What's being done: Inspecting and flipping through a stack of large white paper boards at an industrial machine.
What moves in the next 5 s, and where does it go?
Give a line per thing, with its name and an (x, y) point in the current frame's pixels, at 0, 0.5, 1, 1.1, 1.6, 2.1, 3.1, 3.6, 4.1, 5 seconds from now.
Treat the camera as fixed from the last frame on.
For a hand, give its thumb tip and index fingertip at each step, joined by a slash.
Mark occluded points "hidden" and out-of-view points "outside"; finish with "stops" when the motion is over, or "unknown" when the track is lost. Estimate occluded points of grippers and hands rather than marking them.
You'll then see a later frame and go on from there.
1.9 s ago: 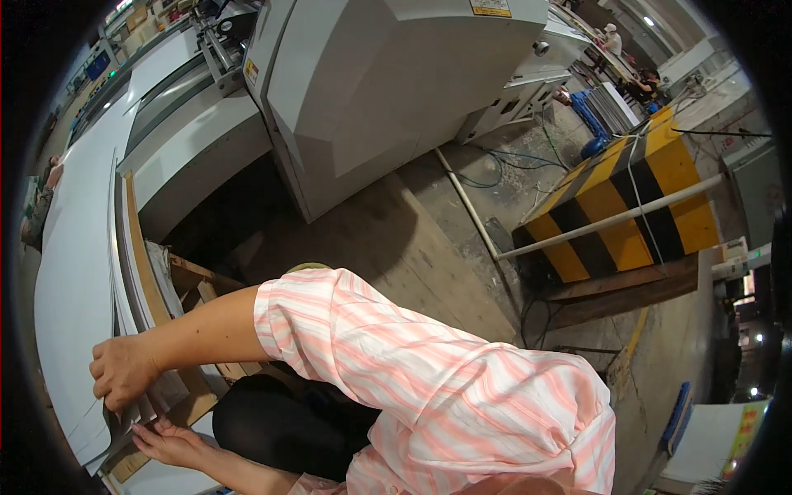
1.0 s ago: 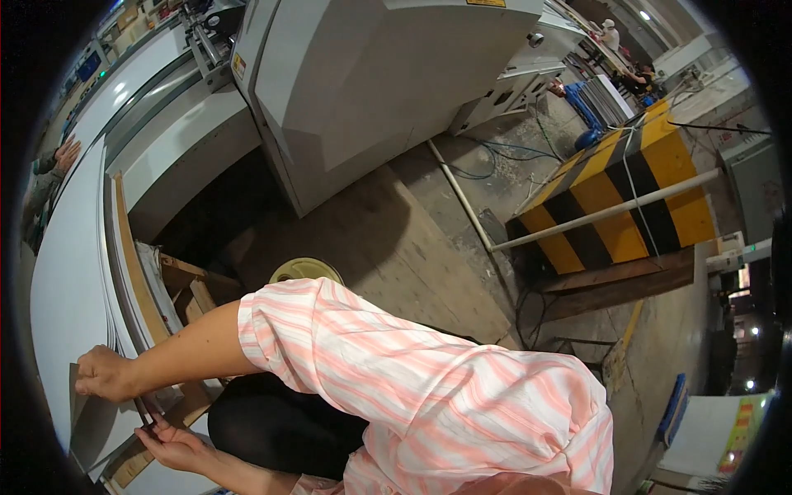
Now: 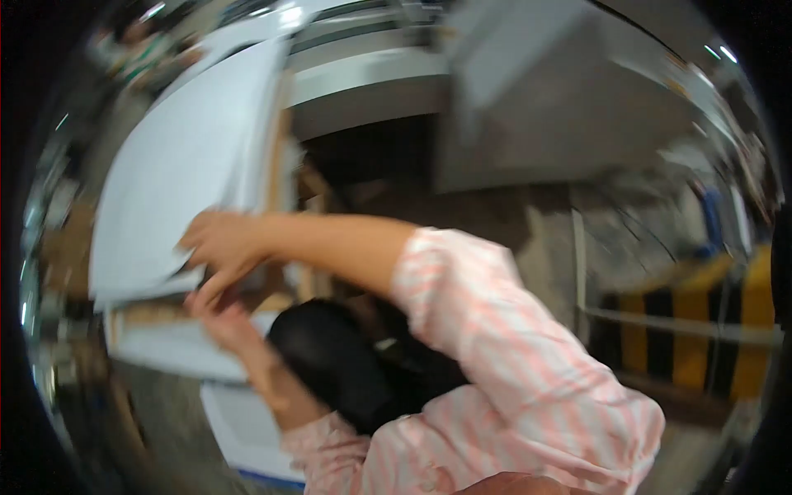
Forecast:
bunch of large white paper boards: (183, 173) (138, 189) (138, 204) (141, 204) (141, 205) (134, 182) (155, 164) (179, 145) (208, 103) (194, 132)
left hand: (194, 299)/(198, 280) (229, 267)/(223, 255) (207, 275)/(202, 261) (208, 276)/(204, 264) (203, 276)/(200, 263) (218, 271)/(230, 269) (212, 274)/(219, 261) (205, 247)/(208, 242) (197, 225)/(213, 222) (206, 214)/(218, 213)
right hand: (208, 306)/(196, 270) (185, 236)/(186, 233) (231, 258)/(206, 256) (236, 252)/(215, 247) (213, 249)/(200, 240) (188, 216)/(193, 214) (227, 276)/(218, 261) (335, 196)/(331, 186) (380, 211)/(386, 210) (394, 226)/(398, 208)

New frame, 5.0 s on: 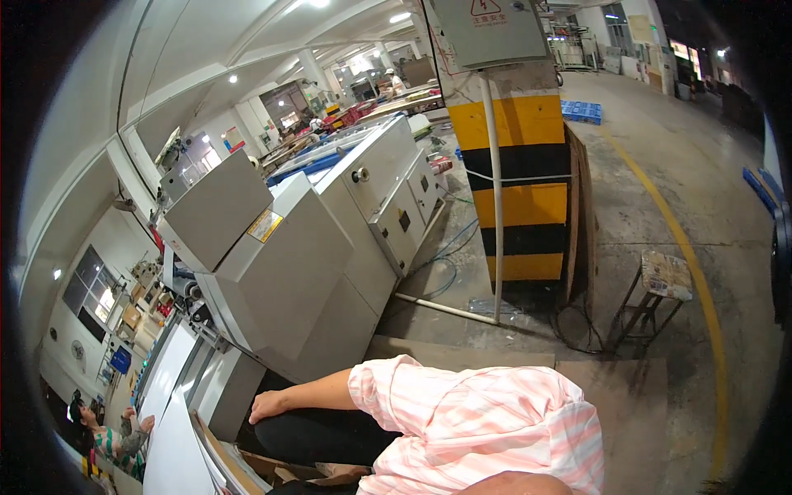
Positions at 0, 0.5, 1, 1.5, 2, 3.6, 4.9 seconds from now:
bunch of large white paper boards: (176, 458) (176, 470) (174, 487) (177, 489) (176, 486) (176, 487) (169, 483)
right hand: (251, 425)/(257, 421) (252, 431)/(258, 429) (233, 427)/(238, 432) (189, 353)/(186, 361) unknown

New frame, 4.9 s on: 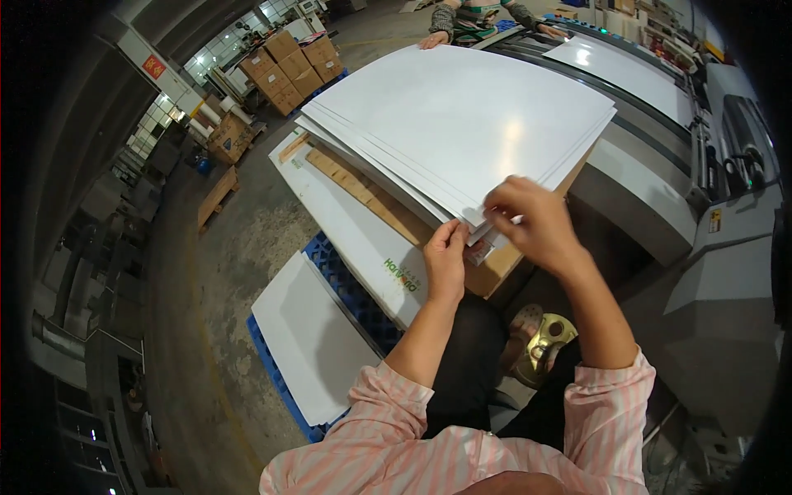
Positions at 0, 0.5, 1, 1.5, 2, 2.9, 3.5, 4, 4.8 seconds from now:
bunch of large white paper boards: (460, 124) (443, 123) (442, 123) (446, 122) (442, 117) (439, 118) (443, 116) (452, 118) (441, 114)
left hand: (463, 225)/(470, 225) (460, 224)/(469, 220) (439, 224)/(435, 209) (455, 225)/(446, 209) (462, 222)/(471, 229) (451, 224)/(463, 212) (459, 229)/(449, 209) (451, 218)/(445, 206) (450, 223)/(448, 208)
right hand: (496, 219)/(500, 214) (488, 218)/(491, 212) (482, 223)/(489, 217) (476, 201)/(490, 206) (488, 197)/(485, 186) (479, 214)/(471, 196) (480, 201)/(470, 187) (500, 209)/(476, 193) (485, 201)/(472, 190)

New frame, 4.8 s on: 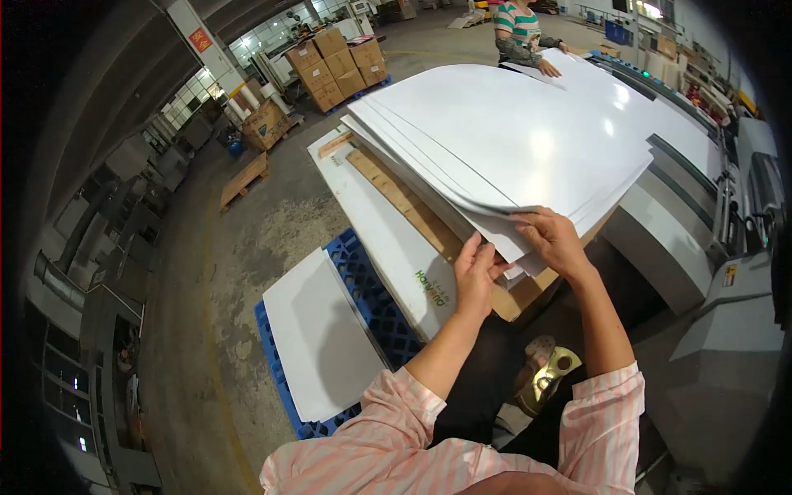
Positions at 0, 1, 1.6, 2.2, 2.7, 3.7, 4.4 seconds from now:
bunch of large white paper boards: (497, 139) (510, 143) (503, 133) (494, 139) (501, 132) (543, 147) (556, 157)
left hand: (490, 244)/(489, 230) (490, 242)/(481, 228) (501, 252)/(509, 261) (493, 245)/(503, 235) (496, 251)/(485, 233) (471, 240)/(470, 236) (491, 248)/(490, 227)
right hand: (527, 229)/(517, 216) (523, 237)/(522, 223) (546, 200)/(539, 205) (517, 246)/(517, 224) (524, 231)/(513, 215) (513, 194)/(509, 197) (507, 232)/(510, 228)

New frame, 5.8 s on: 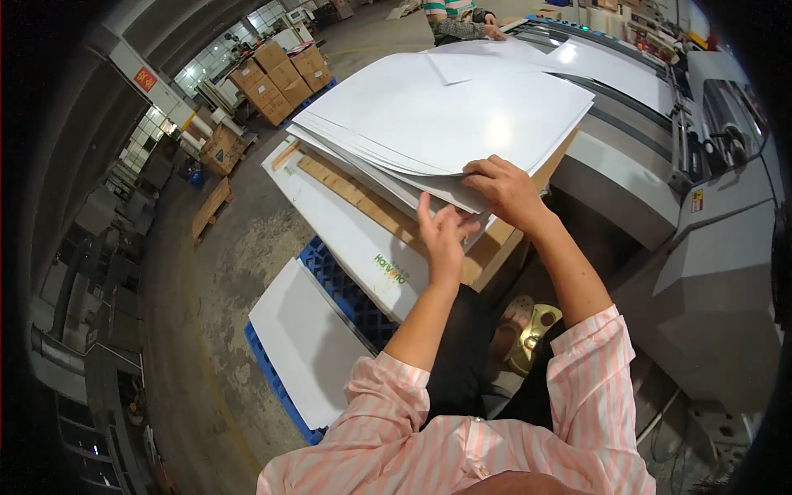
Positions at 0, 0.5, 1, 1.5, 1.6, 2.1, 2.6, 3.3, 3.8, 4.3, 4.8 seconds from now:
bunch of large white paper boards: (445, 118) (444, 113) (441, 110) (425, 110) (427, 112) (442, 96) (434, 113) (434, 114) (438, 116) (448, 102) (431, 113)
left hand: (456, 212)/(439, 194) (451, 196)/(453, 189) (455, 198)/(451, 190) (460, 196)/(459, 201) (459, 200)/(471, 214) (466, 209)/(471, 220) (450, 201)/(458, 194) (457, 216)/(435, 199) (447, 213)/(440, 197) (463, 242)/(454, 213) (465, 229)/(453, 207)
right hand: (485, 195)/(470, 184) (498, 203)/(486, 185) (491, 176)/(492, 172) (497, 180)/(488, 165) (494, 188)/(486, 173) (499, 148)/(495, 150) (483, 195)/(481, 182) (484, 190)/(476, 180) (483, 213)/(473, 192) (480, 150)/(484, 167) (483, 187)/(482, 182)

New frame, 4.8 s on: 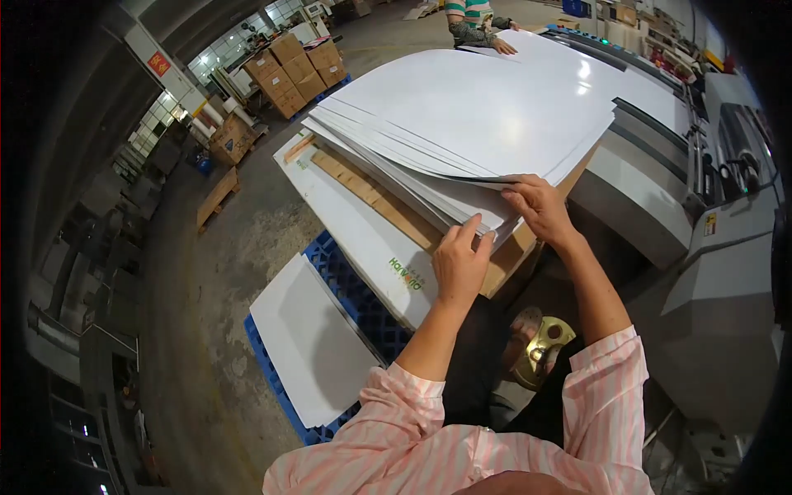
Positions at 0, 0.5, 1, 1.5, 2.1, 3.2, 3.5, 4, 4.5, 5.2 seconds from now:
bunch of large white paper boards: (460, 118) (469, 118) (464, 119) (463, 125) (466, 115) (464, 116) (462, 123) (457, 109) (452, 117) (500, 112)
left hand: (488, 239)/(477, 216) (466, 209)/(464, 202) (468, 209)/(466, 199) (469, 211)/(468, 207) (468, 204)/(448, 202) (468, 207)/(471, 201) (466, 208)/(473, 206) (474, 214)/(481, 217) (479, 220)/(481, 222) (450, 207)/(463, 203)
right hand: (508, 197)/(507, 193) (512, 202)/(485, 188) (505, 207)/(497, 196) (488, 202)/(496, 203) (489, 192)/(490, 182) (497, 207)/(490, 195) (488, 202)/(497, 200) (502, 169)/(499, 172) (489, 202)/(490, 196) (471, 194)/(468, 191)

